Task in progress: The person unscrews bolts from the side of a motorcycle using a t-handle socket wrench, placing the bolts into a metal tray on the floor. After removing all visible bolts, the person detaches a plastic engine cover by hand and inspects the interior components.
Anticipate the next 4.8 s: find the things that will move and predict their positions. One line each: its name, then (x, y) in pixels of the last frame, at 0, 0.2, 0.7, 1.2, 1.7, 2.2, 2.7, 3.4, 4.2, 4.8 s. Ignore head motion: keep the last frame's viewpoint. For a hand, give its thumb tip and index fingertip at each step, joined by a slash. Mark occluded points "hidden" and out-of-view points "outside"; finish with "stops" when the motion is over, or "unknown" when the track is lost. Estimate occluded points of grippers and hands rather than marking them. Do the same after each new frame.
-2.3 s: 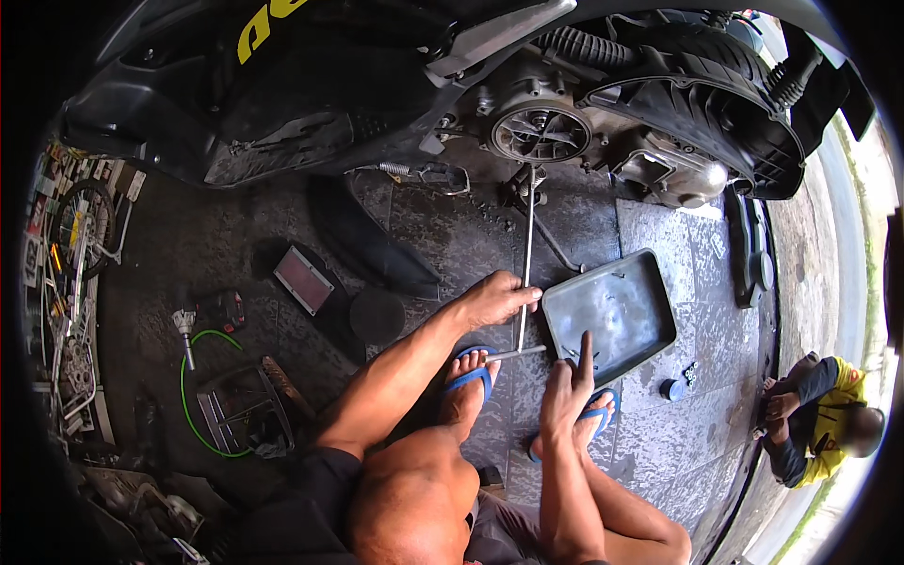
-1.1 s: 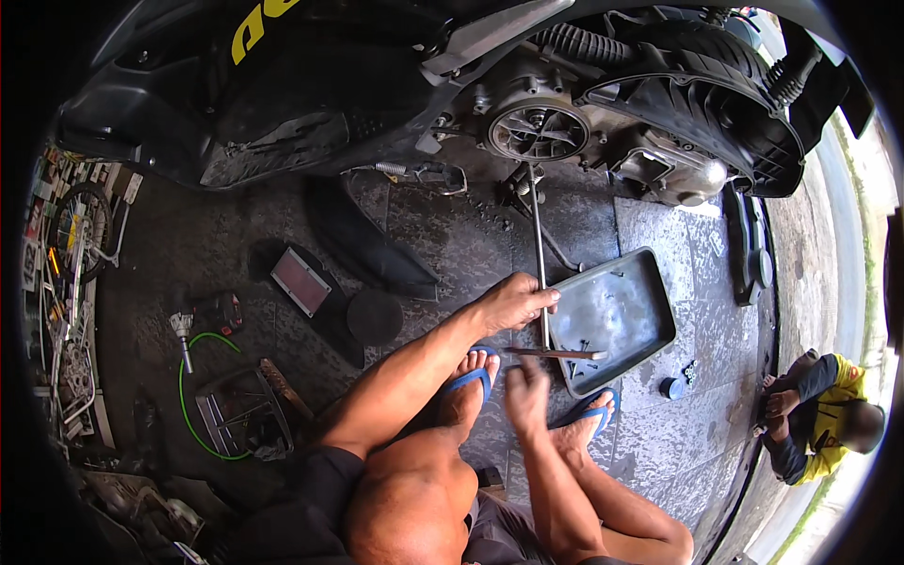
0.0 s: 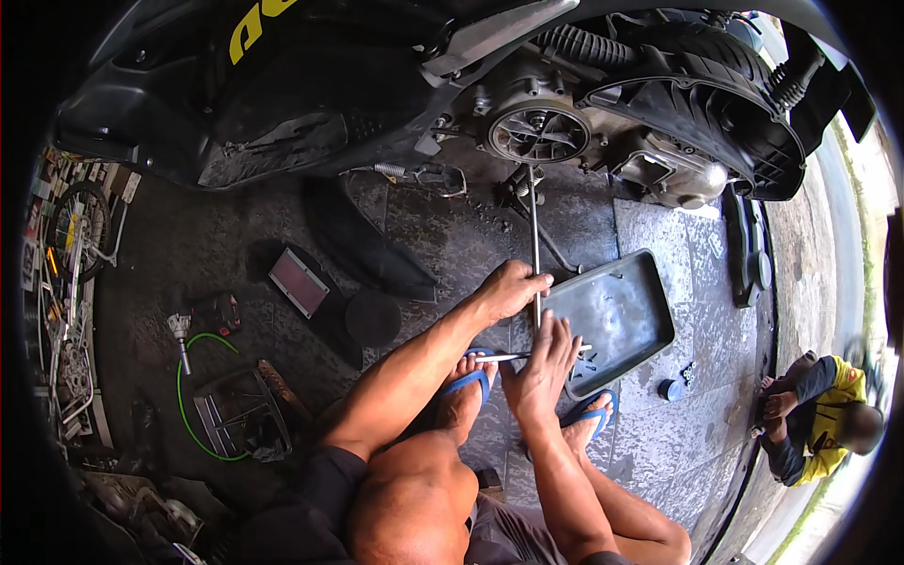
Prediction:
metal T-handle socket wrench: (535, 263) (537, 254) (533, 249) (549, 260) (527, 329) (530, 323) (533, 274) (493, 255) (498, 254) (498, 248)
small steel bolt: hidden hidden hidden (492, 266) (497, 243) (497, 219) (491, 157) hidden hidden hidden
left hand: (551, 277)/(545, 295) (551, 267)/(541, 286) (638, 379)/(616, 353) (483, 255)/(490, 257) (490, 232)/(498, 240) (498, 213)/(512, 225) (498, 168)/(511, 167) (512, 307)/(510, 332) (517, 285)/(513, 304) (517, 276)/(512, 297)
right hand: (512, 349)/(559, 312) (516, 325)/(552, 303) (511, 321)/(513, 314) (553, 322)/(541, 331) (545, 392)/(537, 396) (549, 390)/(550, 389) (549, 340)/(546, 342) (517, 323)/(488, 330) (479, 385)/(480, 366) (505, 339)/(487, 339)

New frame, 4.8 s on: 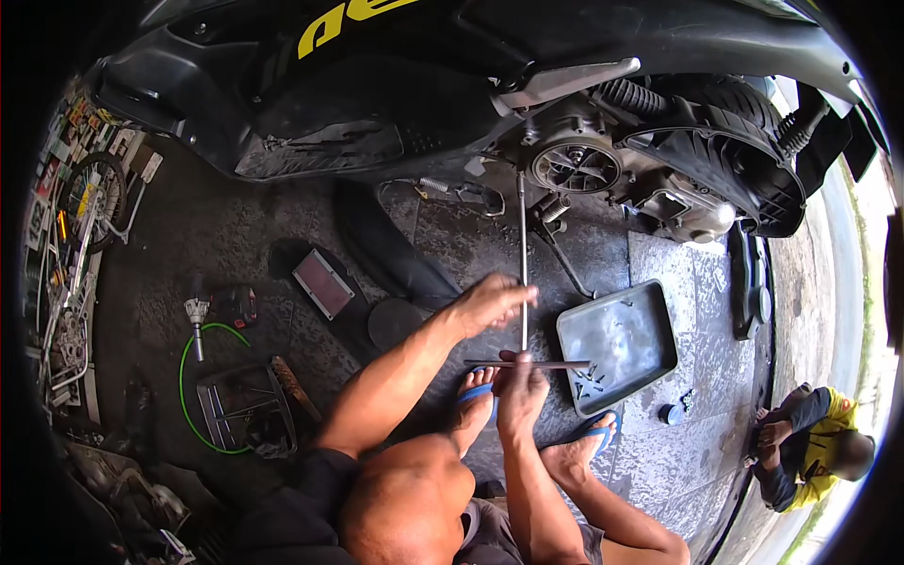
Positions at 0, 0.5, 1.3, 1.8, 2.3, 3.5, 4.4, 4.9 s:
metal T-handle socket wrench: (524, 268) (521, 272) (522, 265) (522, 234) (508, 267) (551, 331) (545, 267) (533, 250)
small steel bolt: hidden hidden hidden hidden hidden (506, 211) (528, 139) hidden
left hand: (540, 295)/(533, 314) (539, 317)/(528, 334) (535, 290)/(531, 305) (557, 276)/(547, 274) (656, 388)/(625, 356) (521, 221)/(524, 188) (524, 150)/(531, 159) (540, 314)/(547, 335)
right hand: (524, 353)/(506, 353) (502, 391)/(507, 372) (502, 394)/(502, 389) (517, 330)/(535, 315) (600, 398)/(586, 381) (578, 420)/(569, 413) (547, 349)/(541, 339) (544, 349)/(497, 352)

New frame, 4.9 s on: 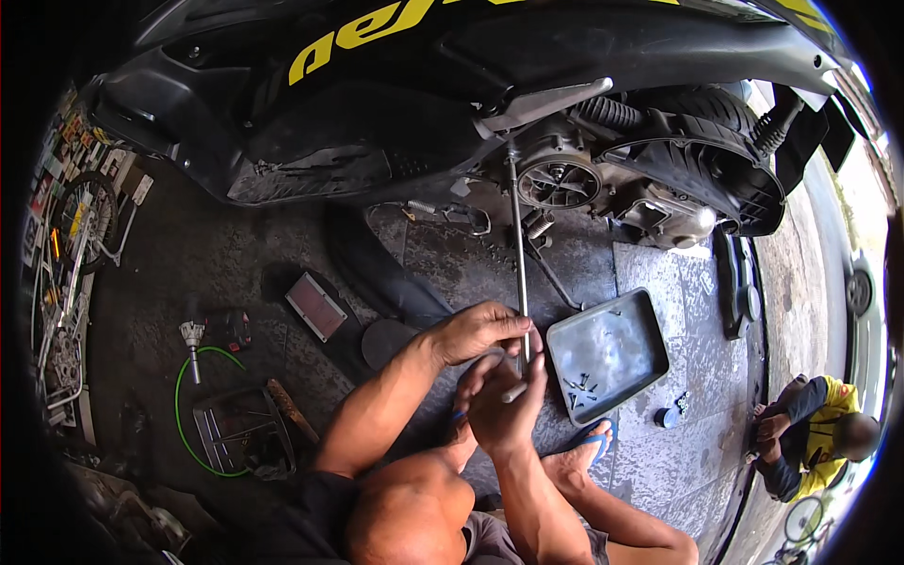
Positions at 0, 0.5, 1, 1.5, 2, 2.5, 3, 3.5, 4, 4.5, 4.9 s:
metal T-handle socket wrench: (520, 266) (523, 266) (522, 265) (522, 263) (519, 260) (520, 255) (505, 252) (513, 268) (515, 264) (542, 432) (565, 458)
left hand: (529, 326)/(538, 347) (536, 313)/(535, 331) (533, 293)/(538, 307) (528, 280)/(536, 299) (534, 277)/(533, 297) (534, 260)/(533, 282) (525, 260)/(522, 280) (457, 243)/(497, 255) (352, 339)/(502, 346) (564, 329)/(564, 334) (562, 382)/(563, 376)
right hand: (535, 360)/(489, 365) (478, 424)/(474, 416) (471, 418)/(464, 402) (462, 414)/(460, 391) (536, 391)/(564, 350) (491, 409)/(499, 372) (546, 352)/(489, 383) (462, 360)/(519, 324) (455, 356)/(479, 347) (546, 468)/(544, 481) (569, 501)/(565, 509)

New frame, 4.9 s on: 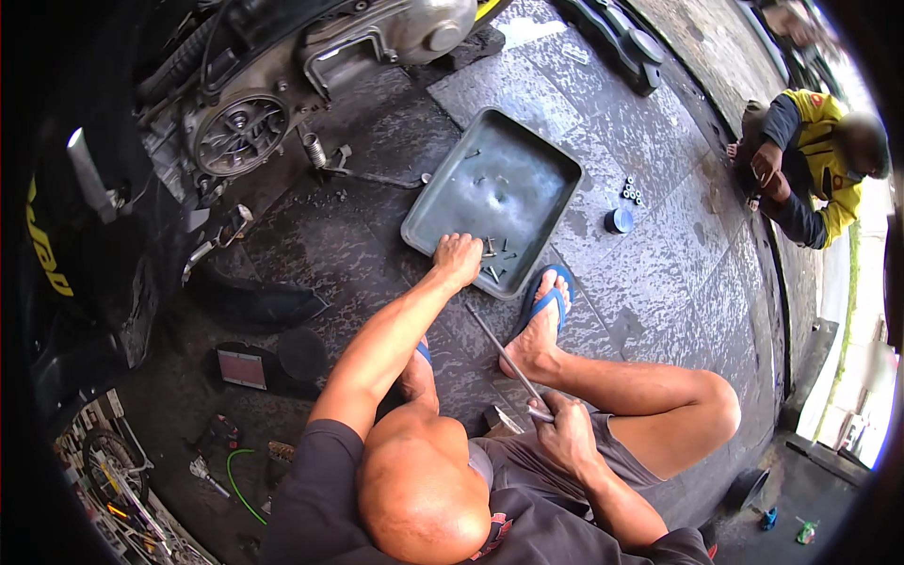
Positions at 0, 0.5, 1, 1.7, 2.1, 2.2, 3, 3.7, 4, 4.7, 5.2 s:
metal T-handle socket wrench: (504, 355) (507, 347) (513, 339) (454, 286) (454, 305) (445, 314) (398, 298) (343, 231) (325, 205) (282, 191) (285, 212)
small steel bolt: hidden hidden hidden hidden (360, 254) (354, 251) (307, 221) (241, 120) (235, 95) hidden hidden
left hand: (476, 259)/(473, 251) (486, 237)/(489, 239) (475, 219)/(470, 226) (362, 200)/(380, 215) (344, 232)/(353, 228) (370, 243)/(380, 239) (301, 209)/(320, 210) (243, 122)/(269, 119) (232, 100)/(256, 92) (300, 189)/(350, 198) (346, 253)/(375, 281)
right hand: (535, 402)/(542, 407) (539, 391)/(547, 398) (547, 386)/(554, 396) (520, 368)/(516, 367) (522, 373)/(519, 374) (513, 379)/(516, 379) (483, 375)/(484, 375) (421, 328)/(426, 326) (381, 299)/(388, 300) (354, 274)/(348, 286) (401, 353)/(381, 323)

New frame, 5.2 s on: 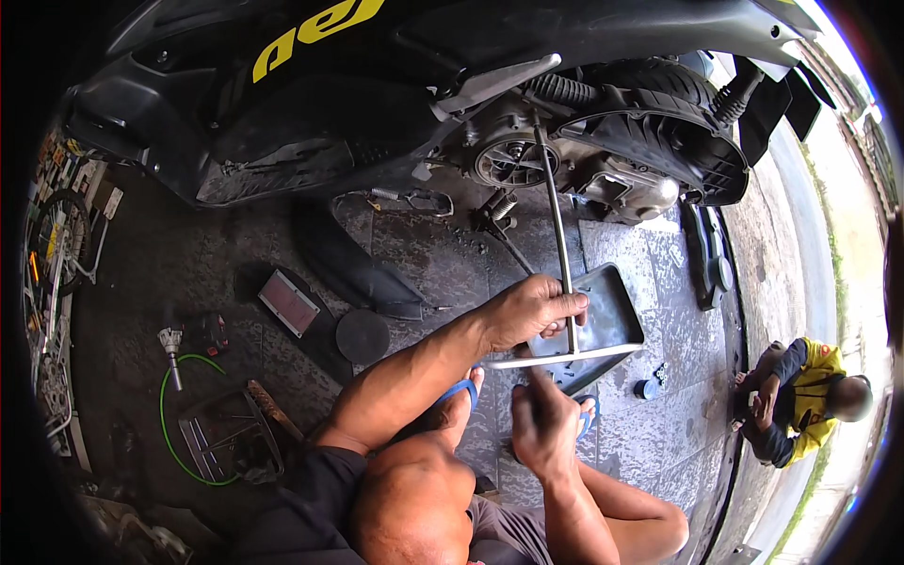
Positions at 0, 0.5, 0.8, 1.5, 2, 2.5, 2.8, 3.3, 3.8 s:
metal T-handle socket wrench: (561, 247) (563, 241) (564, 240) (555, 232) (547, 238) (568, 244) (562, 259) (566, 342) (573, 335)
long steel bolt: hidden hidden hidden hidden hidden hidden hidden (499, 258) (560, 215)
left hand: (590, 300)/(582, 326) (585, 274)/(587, 293) (580, 266)/(587, 289) (568, 250)/(576, 276) (496, 223)/(541, 245) (388, 273)/(552, 311) (456, 295)/(449, 289) (497, 259)/(500, 269) (561, 223)/(563, 229)
right hand: (543, 382)/(538, 355) (510, 404)/(497, 400) (500, 409)/(490, 400) (552, 390)/(552, 333) (523, 332)/(560, 306) (518, 337)/(551, 334) (566, 335)/(579, 335) (575, 422)/(571, 424) (579, 411)/(582, 409)

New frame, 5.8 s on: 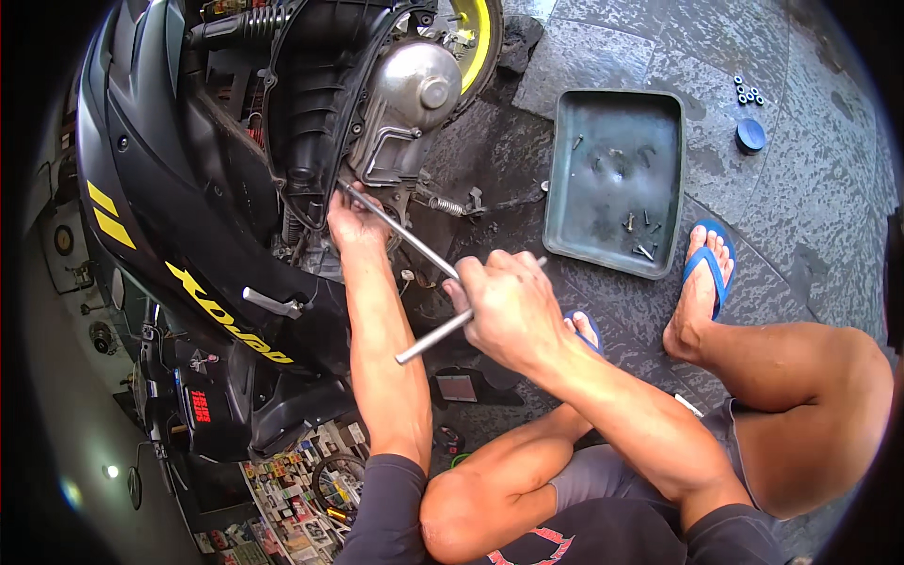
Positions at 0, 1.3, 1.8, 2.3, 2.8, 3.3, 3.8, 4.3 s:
metal T-handle socket wrench: (412, 242) (430, 215) (428, 213) (416, 209) (410, 209) (430, 197) (416, 203) (409, 237)
left hand: (338, 191)/(355, 184) (442, 212)/(470, 223) (464, 223)/(491, 234) (429, 208)/(456, 212) (418, 207)/(450, 209) (443, 194)/(469, 201) (421, 174)/(401, 175) (392, 206)/(406, 205)
right hand: (460, 283)/(478, 284) (508, 286)/(532, 265) (519, 328)/(485, 283) (572, 403)/(583, 402) (573, 349)/(569, 327) (513, 294)/(484, 266) (464, 182)/(447, 206) (443, 238)/(423, 246)

